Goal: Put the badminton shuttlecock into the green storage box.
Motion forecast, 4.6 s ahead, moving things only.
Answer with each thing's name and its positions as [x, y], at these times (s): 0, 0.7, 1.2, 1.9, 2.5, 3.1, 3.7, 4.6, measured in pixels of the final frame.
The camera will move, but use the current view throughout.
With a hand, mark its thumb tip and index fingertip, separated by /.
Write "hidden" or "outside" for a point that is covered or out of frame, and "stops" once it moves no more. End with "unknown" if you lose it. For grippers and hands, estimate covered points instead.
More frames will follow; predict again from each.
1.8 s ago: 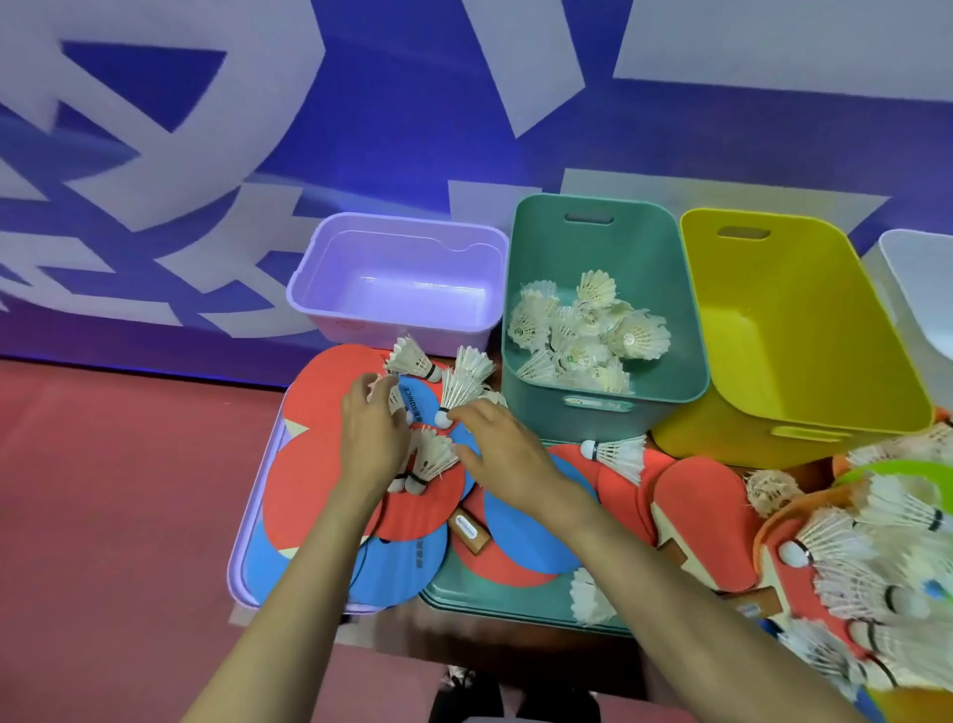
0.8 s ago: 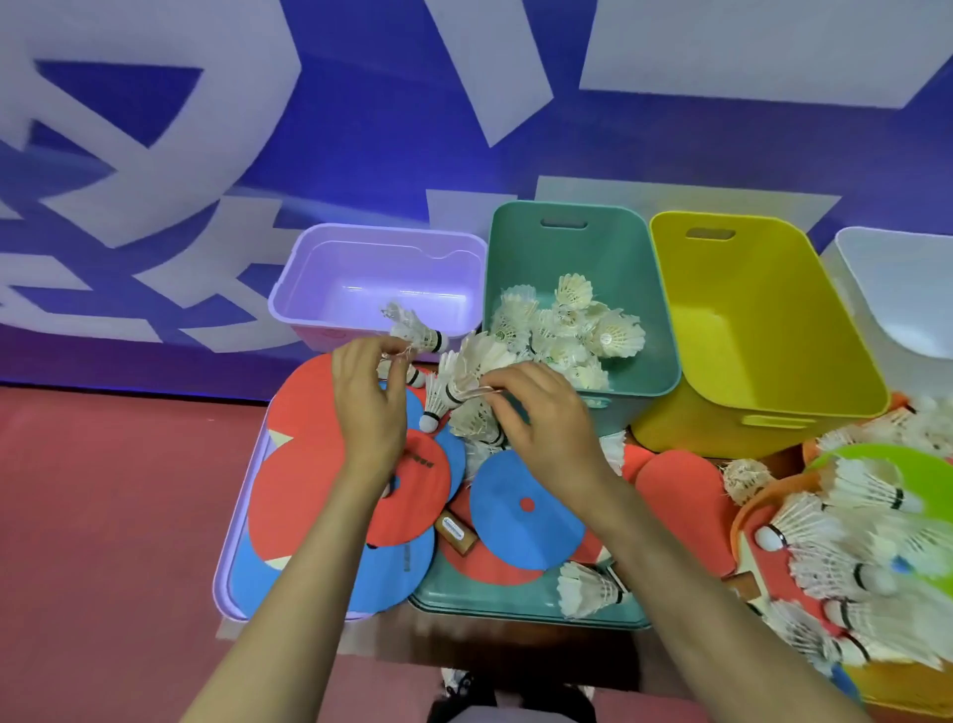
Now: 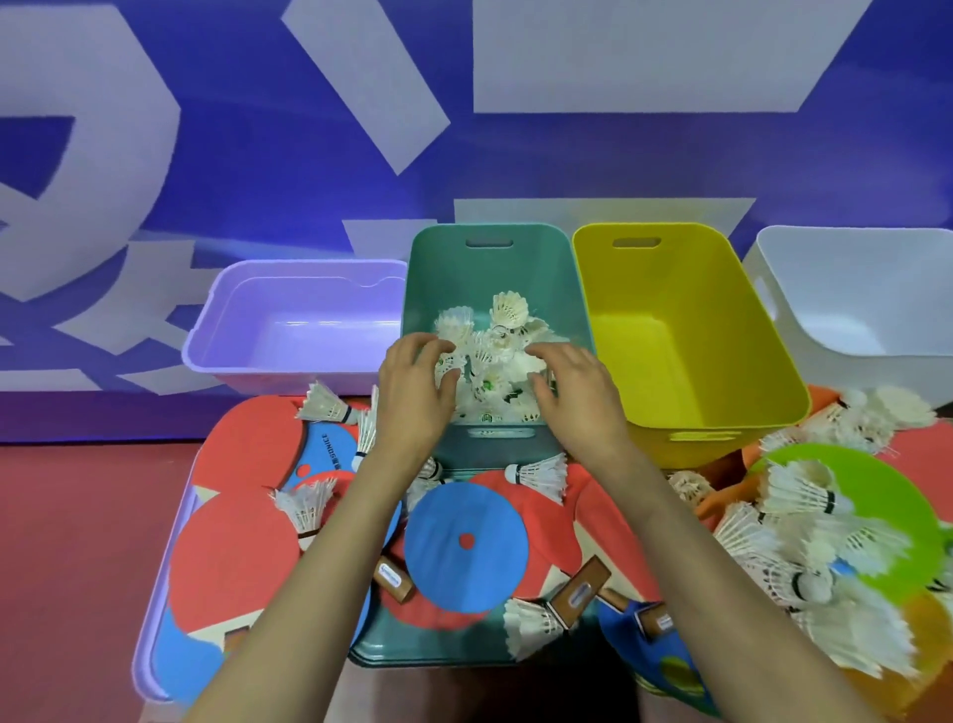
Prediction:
white shuttlecock: [305, 508] [315, 497] [322, 477] [319, 381] [457, 322] [443, 342] hidden hidden
white shuttlecock: [429, 470] [429, 470] [403, 451] [420, 402] [535, 303] [465, 296] [480, 301] [480, 301]
white shuttlecock: [325, 405] [325, 405] [325, 405] [325, 405] [325, 405] [325, 405] [328, 403] [308, 416]
left hand: [448, 369]/[445, 348] [311, 503]/[304, 473] [302, 486]/[306, 493] [306, 410]/[310, 401] [442, 353]/[451, 333] [420, 330]/[422, 311] [318, 417]/[307, 387] [283, 437]/[293, 425]
right hand: [537, 370]/[528, 345] [373, 457]/[359, 435] [426, 476]/[406, 460] [424, 445]/[417, 437] [543, 326]/[538, 323] [477, 313]/[463, 287] [336, 434]/[321, 404] [363, 458]/[350, 439]

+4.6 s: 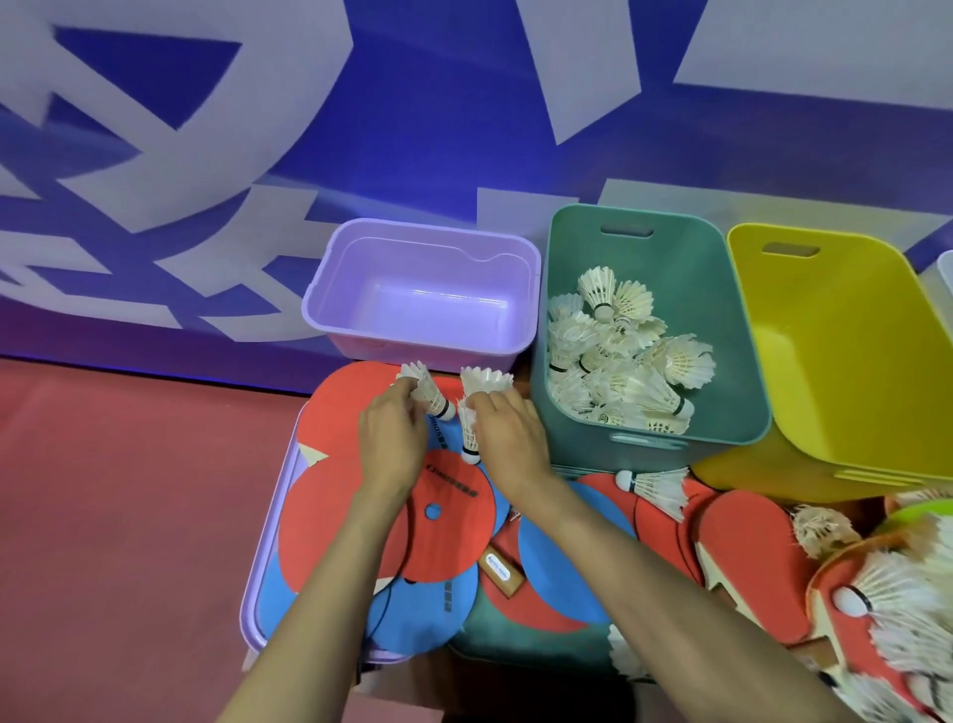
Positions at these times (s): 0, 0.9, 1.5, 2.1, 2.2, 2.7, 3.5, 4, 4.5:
white shuttlecock: [424, 389] [591, 330] [647, 271] [580, 308] [581, 310] [569, 312] stops
white shuttlecock: [476, 407] [649, 382] [681, 357] [639, 321] [639, 317] [654, 325] stops
white shuttlecock: [517, 443] [517, 443] [517, 443] [517, 443] [517, 443] [517, 443] [515, 426] [518, 415] [506, 389]
white shuttlecock: [520, 482] [520, 482] [520, 482] [520, 482] [520, 482] [520, 482] [521, 457] [523, 473] [529, 455]
left hand: [408, 409]/[418, 397] [604, 339]/[601, 313] [664, 284]/[659, 288] [607, 307]/[601, 278] [605, 311]/[600, 283] [536, 371]/[532, 343] [499, 431]/[501, 421] [501, 422]/[510, 416] [492, 407]/[498, 405]
right hand: [485, 443]/[473, 421] [716, 400]/[711, 381] [750, 371]/[747, 351] [675, 308]/[666, 278] [666, 319]/[660, 292] [643, 386]/[635, 351] [525, 464]/[531, 457] [545, 470]/[551, 467] [566, 450]/[567, 461]

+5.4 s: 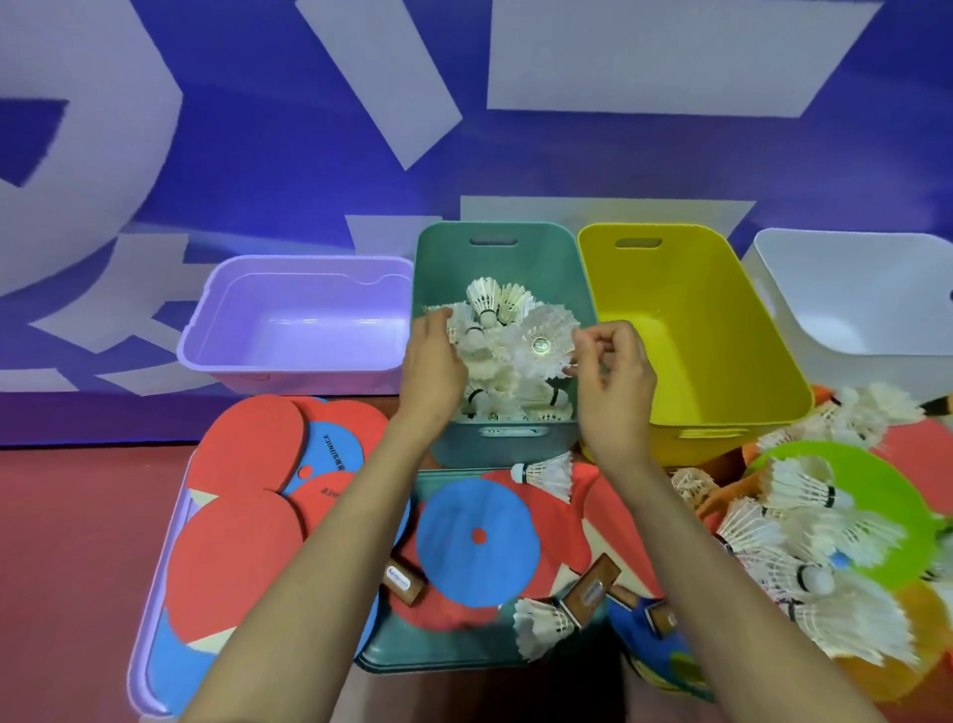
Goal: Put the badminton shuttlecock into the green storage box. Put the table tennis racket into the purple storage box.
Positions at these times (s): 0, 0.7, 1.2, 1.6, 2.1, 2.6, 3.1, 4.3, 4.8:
white shuttlecock: [459, 331] [489, 321] stops
white shuttlecock: [542, 341] [528, 285] stops
blue disc with center hole: [478, 540] [478, 540] [478, 540] [479, 527] [467, 495] [448, 479] [450, 461] [328, 304] [316, 312]
red disc with center hole: [331, 504] [331, 504] [331, 504] [331, 504] [338, 520] [332, 519] [367, 466] [302, 314] [286, 338]
left hand: [441, 349]/[447, 311] [454, 365]/[453, 331] [435, 527]/[413, 504] [437, 524]/[422, 504] [405, 555]/[365, 520] [360, 535]/[362, 536] [340, 479]/[348, 474] [259, 311]/[277, 303] [288, 349]/[268, 368]
right hand: [582, 331]/[581, 343] [502, 341]/[509, 305] [484, 553]/[487, 480] [476, 611]/[463, 522] [460, 519]/[454, 510] [463, 490]/[457, 486] [474, 452]/[466, 444] [346, 279]/[346, 277] [339, 298]/[331, 280]

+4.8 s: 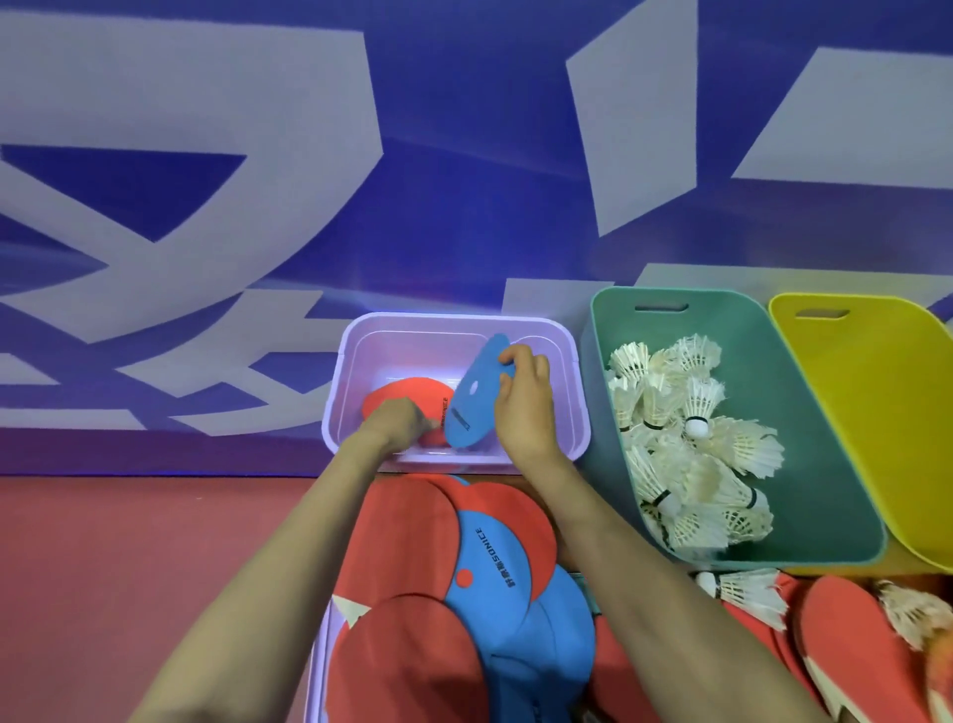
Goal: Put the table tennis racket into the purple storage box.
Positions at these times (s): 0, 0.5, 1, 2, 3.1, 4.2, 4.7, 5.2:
blue disc with center hole: [476, 391] [433, 411] [454, 437] [454, 437] [454, 437] [454, 437] [454, 437] hidden
red disc with center hole: [412, 404] [385, 403] stops
blue disc with center hole: [490, 571] [490, 571] [490, 571] [496, 556] [499, 544] [463, 375] [461, 407] [438, 413]
red disc with center hole: [524, 522] [524, 522] [524, 522] [515, 507] [554, 519] [523, 379] [489, 350] [493, 414]
left hand: [431, 426]/[412, 449] [391, 412]/[395, 400] [450, 524]/[446, 490] [544, 614]/[495, 557] [516, 586]/[523, 583] [424, 385]/[431, 380] [457, 434]/[452, 436] [452, 403]/[435, 371]
right hand: [514, 381]/[502, 358] [464, 422]/[458, 416] [523, 519]/[517, 487] [531, 554]/[550, 510] [598, 527]/[593, 501] [568, 377]/[554, 353] [535, 372]/[511, 342] [502, 407]/[483, 362]

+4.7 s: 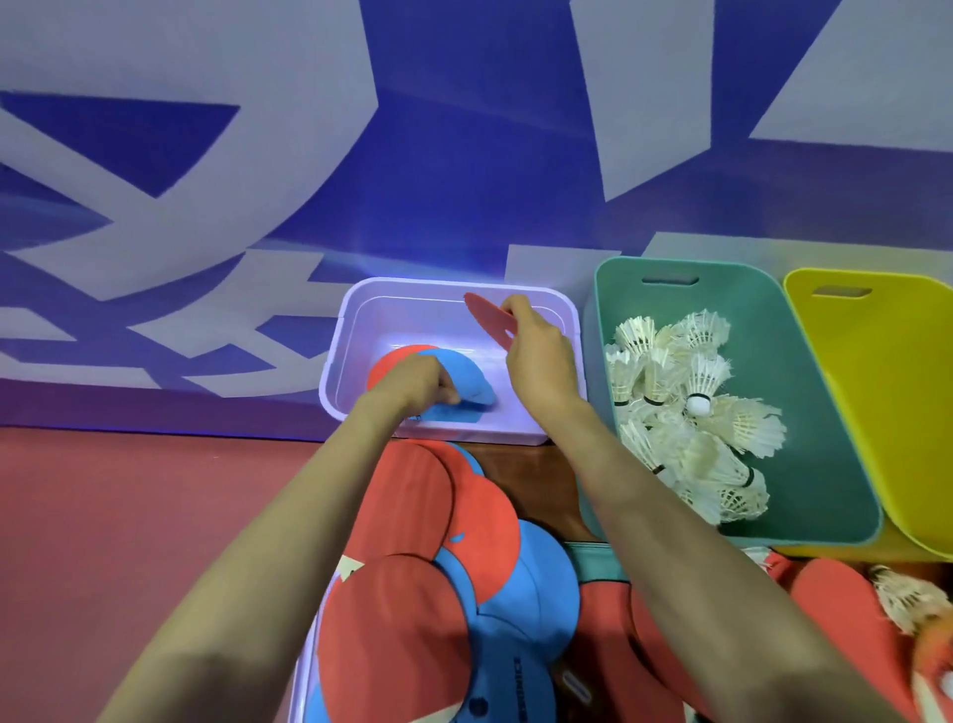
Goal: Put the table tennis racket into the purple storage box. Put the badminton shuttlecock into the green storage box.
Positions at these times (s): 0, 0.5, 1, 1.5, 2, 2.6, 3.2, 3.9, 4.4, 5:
white shuttlecock: [756, 558] [756, 558] [756, 558] [756, 558] [729, 577] [695, 629] [671, 690] [709, 530] [680, 402] [726, 385]
white shuttlecock: hidden hidden hidden outside outside outside outside [815, 574] [772, 430] [759, 435]
blue disc with center hole: [460, 376] [434, 378] stops
red disc with center hole: [490, 319] [501, 392] stops
left hand: [454, 401]/[449, 404] [448, 370]/[434, 338] [529, 512]/[535, 480] [683, 614]/[684, 569] [723, 598]/[706, 549] [701, 669]/[690, 637] outside/[672, 715] [750, 616]/[715, 575] [718, 444]/[682, 413] [746, 460]/[733, 420]
right hand: [532, 341]/[509, 310] [498, 376]/[481, 331] [572, 540]/[552, 503] [741, 614]/[748, 571] [762, 593]/[751, 569] outside/[745, 715] outside [937, 612]/[909, 595] [868, 429]/[849, 416] [841, 450]/[845, 405]

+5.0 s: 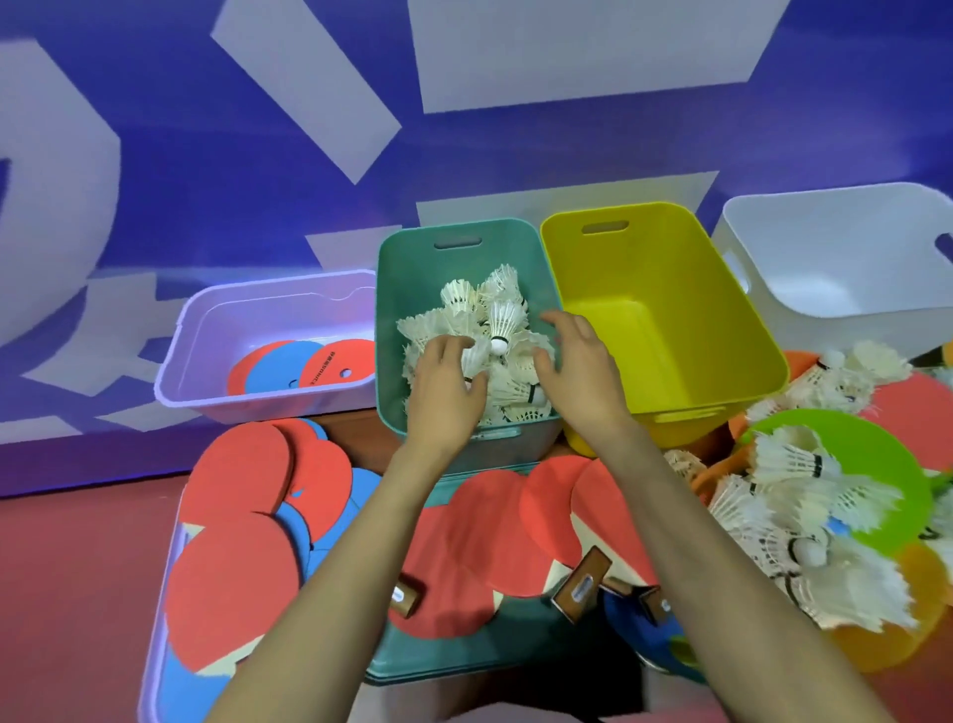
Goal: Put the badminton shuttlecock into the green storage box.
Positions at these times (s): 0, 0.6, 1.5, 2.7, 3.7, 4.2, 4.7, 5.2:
white shuttlecock: [733, 504] [733, 504] [749, 498] [445, 343] hidden hidden hidden hidden
white shuttlecock: [791, 458] [791, 458] [753, 451] [505, 312] [484, 309] stops
white shuttlecock: [777, 549] [777, 549] [777, 549] [777, 549] [777, 549] [778, 503] [763, 438] [573, 353]
white shuttlecock: [794, 505] [794, 505] [794, 505] [794, 505] [794, 505] [811, 460] [878, 410] [709, 326]
left hand: [479, 371]/[469, 341] [684, 463]/[688, 443] [741, 512]/[715, 478] [441, 369]/[422, 338] [773, 454]/[778, 422] [783, 488]/[775, 485] [776, 433]/[777, 423] [572, 356]/[565, 338]
right hand: [537, 346]/[542, 311] [742, 438]/[743, 409] [783, 468]/[787, 430] [533, 322]/[533, 285] [828, 457]/[836, 431] [852, 492]/[801, 439] [878, 438]/[870, 433] [710, 358]/[706, 353]

